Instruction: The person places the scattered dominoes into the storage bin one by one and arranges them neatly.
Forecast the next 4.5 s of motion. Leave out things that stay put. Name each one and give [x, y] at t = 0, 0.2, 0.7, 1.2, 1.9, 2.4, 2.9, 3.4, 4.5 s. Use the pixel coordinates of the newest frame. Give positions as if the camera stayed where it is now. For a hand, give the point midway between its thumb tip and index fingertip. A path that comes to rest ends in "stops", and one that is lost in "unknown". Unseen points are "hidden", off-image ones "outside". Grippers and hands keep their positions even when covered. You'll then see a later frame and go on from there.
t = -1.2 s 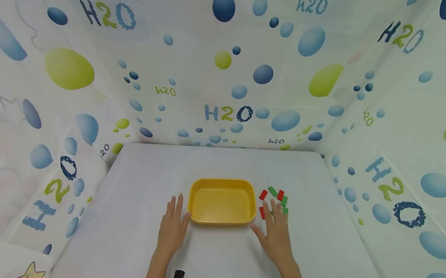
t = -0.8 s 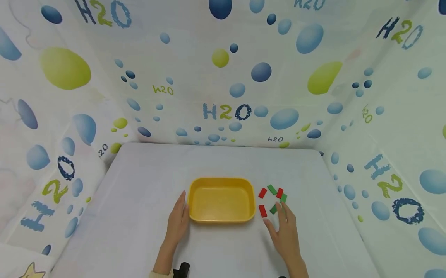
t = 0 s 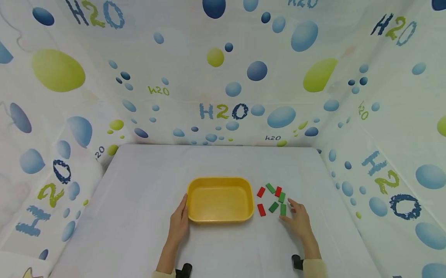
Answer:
green domino: [283, 210] [283, 210] [283, 209] [283, 209] [284, 208] [285, 210] [280, 205] [266, 197] [222, 190]
right hand: [280, 208] [279, 209] [278, 210] [278, 210] [279, 209] [279, 211] [275, 206] [261, 197] [215, 191]

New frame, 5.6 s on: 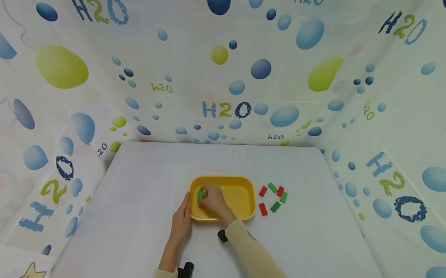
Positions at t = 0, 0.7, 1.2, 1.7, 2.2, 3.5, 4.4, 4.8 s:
right hand: [194, 197] [192, 200] [192, 202] [192, 202] [192, 202] [217, 195] [276, 188] [285, 191]

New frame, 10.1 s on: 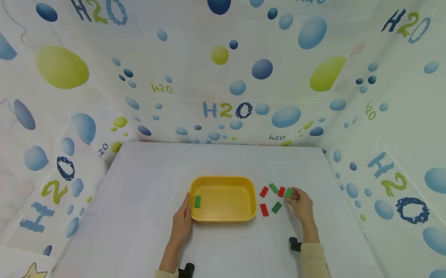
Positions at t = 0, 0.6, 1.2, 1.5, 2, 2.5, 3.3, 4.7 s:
green domino: [289, 193] [264, 184] [235, 185] [222, 190] [210, 195] [205, 199] [204, 201] [203, 201]
right hand: [284, 194] [259, 185] [230, 186] [218, 190] [205, 196] [200, 199] [199, 202] [198, 202]

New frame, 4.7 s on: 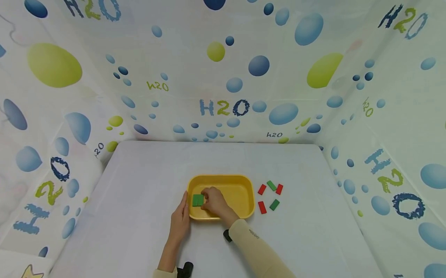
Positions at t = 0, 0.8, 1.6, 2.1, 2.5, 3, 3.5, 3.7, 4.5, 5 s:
right hand: [196, 201] [198, 195] [233, 185] [264, 185] [275, 190] [278, 197] [275, 202] [274, 204] stops

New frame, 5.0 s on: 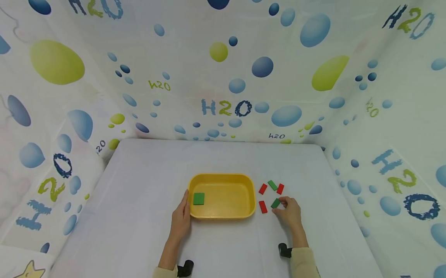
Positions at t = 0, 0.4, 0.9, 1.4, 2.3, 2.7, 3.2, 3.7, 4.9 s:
green domino: [275, 203] [276, 203] [280, 203] [283, 192] [248, 181] [232, 185] [218, 188] [213, 191] [207, 197]
right hand: [272, 205] [272, 205] [276, 204] [278, 193] [243, 182] [227, 185] [214, 188] [208, 191] [201, 198]

